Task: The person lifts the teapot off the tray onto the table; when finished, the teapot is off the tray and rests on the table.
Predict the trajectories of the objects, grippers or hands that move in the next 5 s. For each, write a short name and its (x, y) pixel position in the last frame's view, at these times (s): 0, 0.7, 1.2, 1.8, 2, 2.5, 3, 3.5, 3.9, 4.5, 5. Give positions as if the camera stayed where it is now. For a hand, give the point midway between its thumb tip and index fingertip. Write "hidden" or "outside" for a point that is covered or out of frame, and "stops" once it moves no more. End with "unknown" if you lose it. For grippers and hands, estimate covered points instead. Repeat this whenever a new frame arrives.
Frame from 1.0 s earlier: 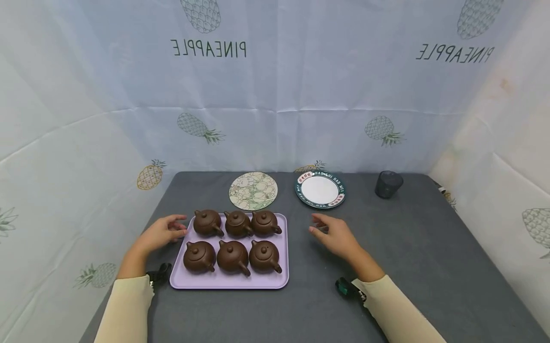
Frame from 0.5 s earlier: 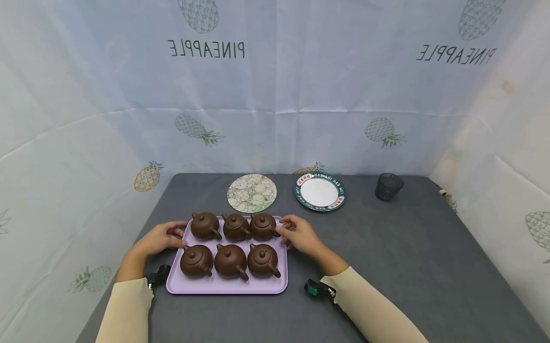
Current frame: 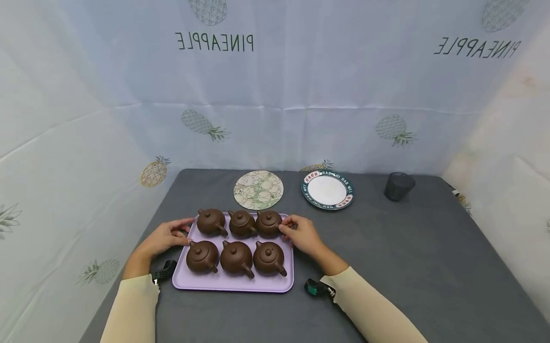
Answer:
brown clay teapot: (269, 224) (269, 224) (280, 221) (305, 226) (313, 226) (318, 227) stops
right hand: (279, 229) (282, 229) (294, 226) (322, 230) (330, 231) (336, 232) (334, 230) (313, 237) (285, 258) (278, 271) (282, 268)

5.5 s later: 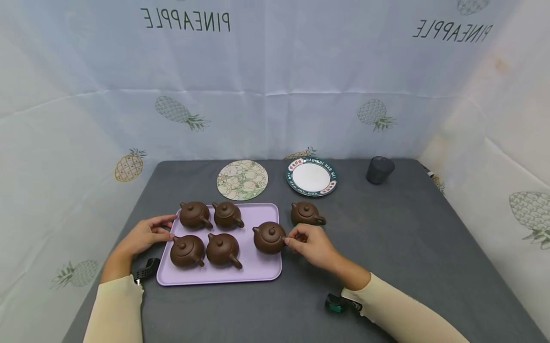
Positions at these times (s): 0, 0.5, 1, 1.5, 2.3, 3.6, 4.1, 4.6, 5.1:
brown clay teapot: (270, 237) (308, 209) (333, 205) (336, 210) stops
right hand: (287, 244) (327, 214) (350, 212) (354, 218) (354, 217) (248, 220) (234, 225) (235, 225) (243, 221)

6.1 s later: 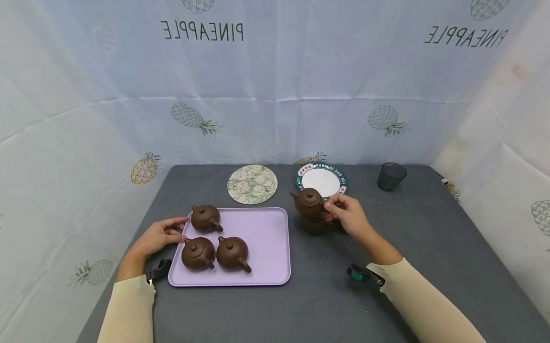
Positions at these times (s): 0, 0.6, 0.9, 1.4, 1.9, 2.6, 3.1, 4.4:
brown clay teapot: (308, 202) (358, 205) (372, 208) (381, 214) (380, 219) stops
right hand: (327, 208) (378, 212) (393, 216) (402, 225) (401, 228) (394, 215) (317, 234) (245, 267)

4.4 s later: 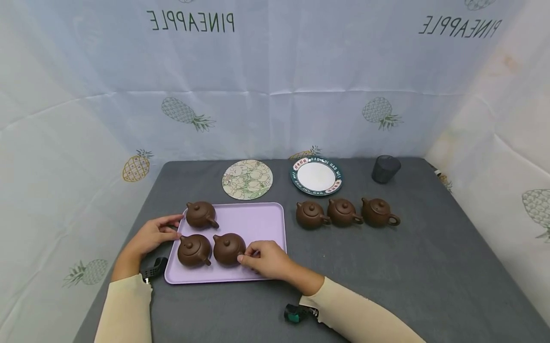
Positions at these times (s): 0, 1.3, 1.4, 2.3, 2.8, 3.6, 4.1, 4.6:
brown clay teapot: (229, 249) (275, 233) (283, 232) (312, 246) stops
right hand: (241, 264) (294, 245) (302, 245) (333, 259) (332, 258) (307, 238) (242, 240) (211, 225)

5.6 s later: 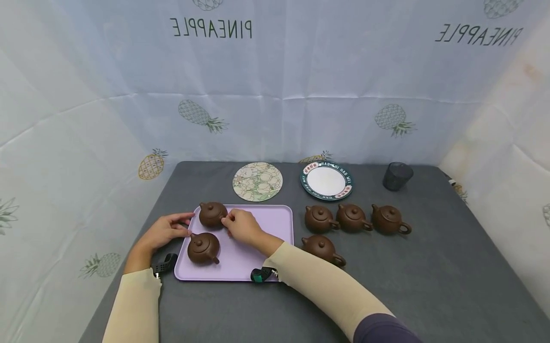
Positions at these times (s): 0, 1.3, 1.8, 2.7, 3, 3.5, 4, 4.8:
brown clay teapot: (213, 214) (289, 211) (327, 224) (356, 245) stops
right hand: (222, 225) (308, 223) (349, 238) (380, 259) (380, 260) (380, 261) (381, 245) (278, 246)

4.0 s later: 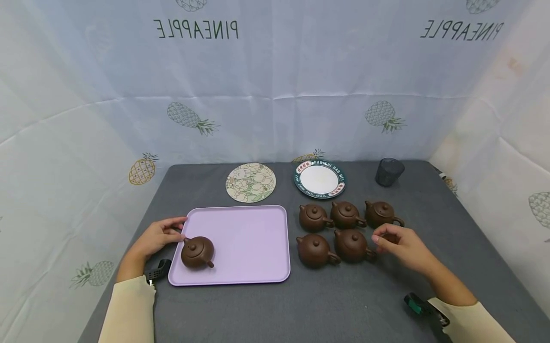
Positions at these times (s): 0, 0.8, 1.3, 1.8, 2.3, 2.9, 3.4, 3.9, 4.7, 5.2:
brown clay teapot: (198, 252) (198, 252) (198, 252) (198, 252) (197, 252) (198, 254) (210, 242) (241, 231) (315, 219) (353, 226)
right hand: (375, 241) (272, 246) (226, 261) (205, 266) (202, 268) (211, 262) (228, 246) (263, 233) (339, 224) (380, 232)

